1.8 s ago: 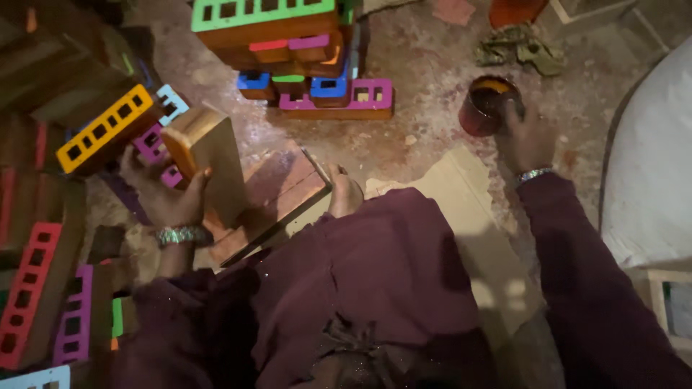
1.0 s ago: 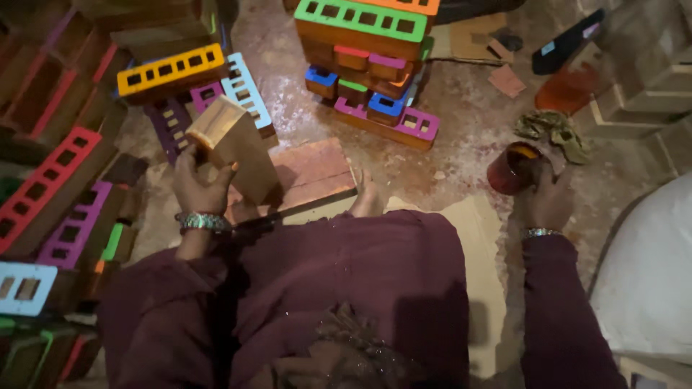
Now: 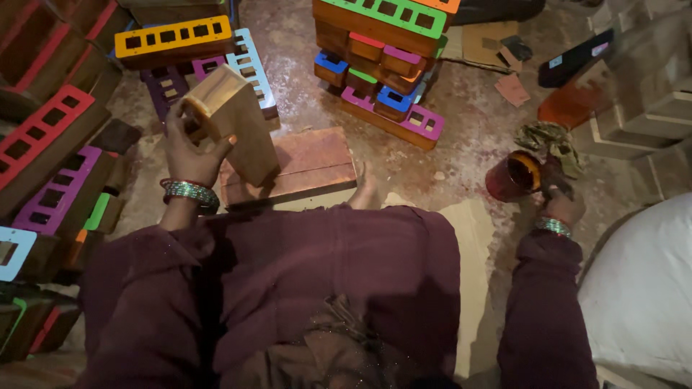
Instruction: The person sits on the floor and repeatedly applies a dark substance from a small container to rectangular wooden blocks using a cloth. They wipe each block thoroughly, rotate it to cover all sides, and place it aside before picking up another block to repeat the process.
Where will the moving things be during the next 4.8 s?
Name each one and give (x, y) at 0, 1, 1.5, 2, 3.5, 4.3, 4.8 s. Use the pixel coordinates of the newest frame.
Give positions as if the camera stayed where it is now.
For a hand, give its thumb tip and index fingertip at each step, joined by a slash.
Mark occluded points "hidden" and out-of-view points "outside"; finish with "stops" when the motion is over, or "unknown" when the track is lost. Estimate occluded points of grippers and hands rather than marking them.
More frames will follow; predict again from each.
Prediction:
rectangular wooden block with green face: (236, 124) (195, 143) (195, 143) (195, 143) (261, 135) (309, 151) (301, 144)
dark stained wiping cloth: (552, 176) hidden hidden hidden (587, 101) (298, 151) (340, 123)
left hand: (233, 141)/(183, 101) (299, 379)/(403, 112) outside/(331, 164) outside/(317, 171) (268, 149)/(209, 115) (288, 178)/(266, 145) (288, 174)/(261, 143)
right hand: (555, 174)/(563, 169) (560, 167)/(565, 164) (548, 161)/(556, 158) (554, 169)/(565, 165) (586, 116)/(576, 101) (325, 155)/(316, 135) (350, 132)/(344, 112)

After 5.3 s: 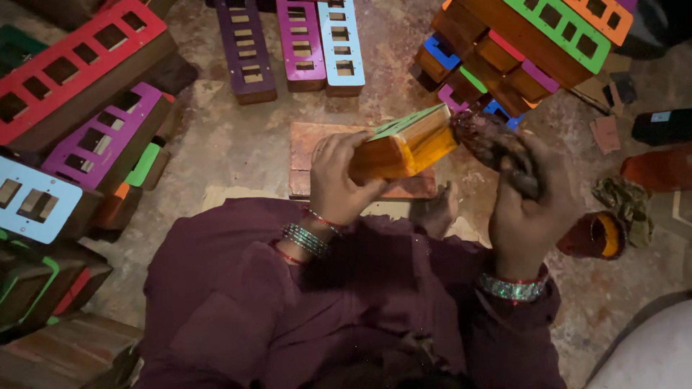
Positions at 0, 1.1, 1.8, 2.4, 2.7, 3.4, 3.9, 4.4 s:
rectangular wooden block with green face: (402, 146) (359, 116) (365, 107) (358, 157) (367, 160) (378, 161) (378, 165) (365, 174)
dark stained wiping cloth: (497, 149) (499, 136) (489, 116) (412, 142) (381, 185) (458, 155) (460, 161) (413, 155)
left hand: (381, 179)/(368, 135) (356, 152)/(323, 97) (383, 94)/(410, 3) (340, 177)/(304, 118) (341, 184)/(302, 123) (345, 186)/(307, 126) (343, 190)/(307, 128) (353, 203)/(316, 126)
right hand: (505, 168)/(514, 143) (502, 146)/(516, 124) (493, 123)/(502, 112) (421, 149)/(431, 124) (398, 190)/(393, 160) (453, 152)/(461, 140) (459, 162)/(469, 149) (424, 169)/(428, 150)

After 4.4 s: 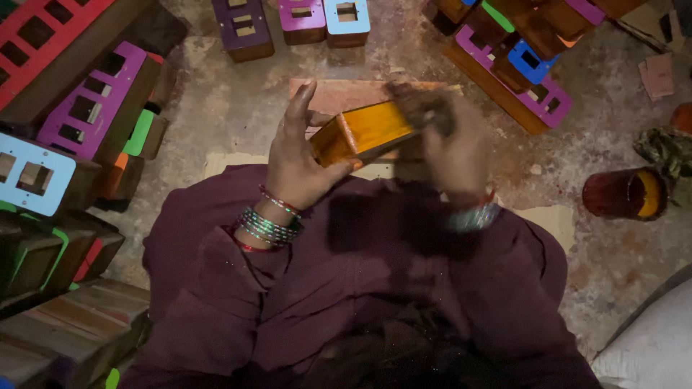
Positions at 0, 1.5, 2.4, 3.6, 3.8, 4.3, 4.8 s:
rectangular wooden block with green face: (368, 132) (360, 100) (394, 64) (383, 88) (352, 68) (337, 74) (390, 68)
dark stained wiping cloth: (422, 108) (453, 83) (475, 77) (474, 69) (464, 88) (447, 82) (504, 67)
left hand: (357, 164)/(310, 78) (355, 120)/(337, 60) (384, 104)/(361, 57) (358, 123)/(345, 77) (338, 109)/(311, 65) (335, 100)/(282, 34) (396, 73)/outside
right hand: (434, 123)/(439, 100) (459, 84)/(468, 74) (491, 91)/(512, 56) (477, 87)/(490, 57) (473, 93)/(487, 60) (455, 87)/(467, 59) (506, 72)/(521, 46)

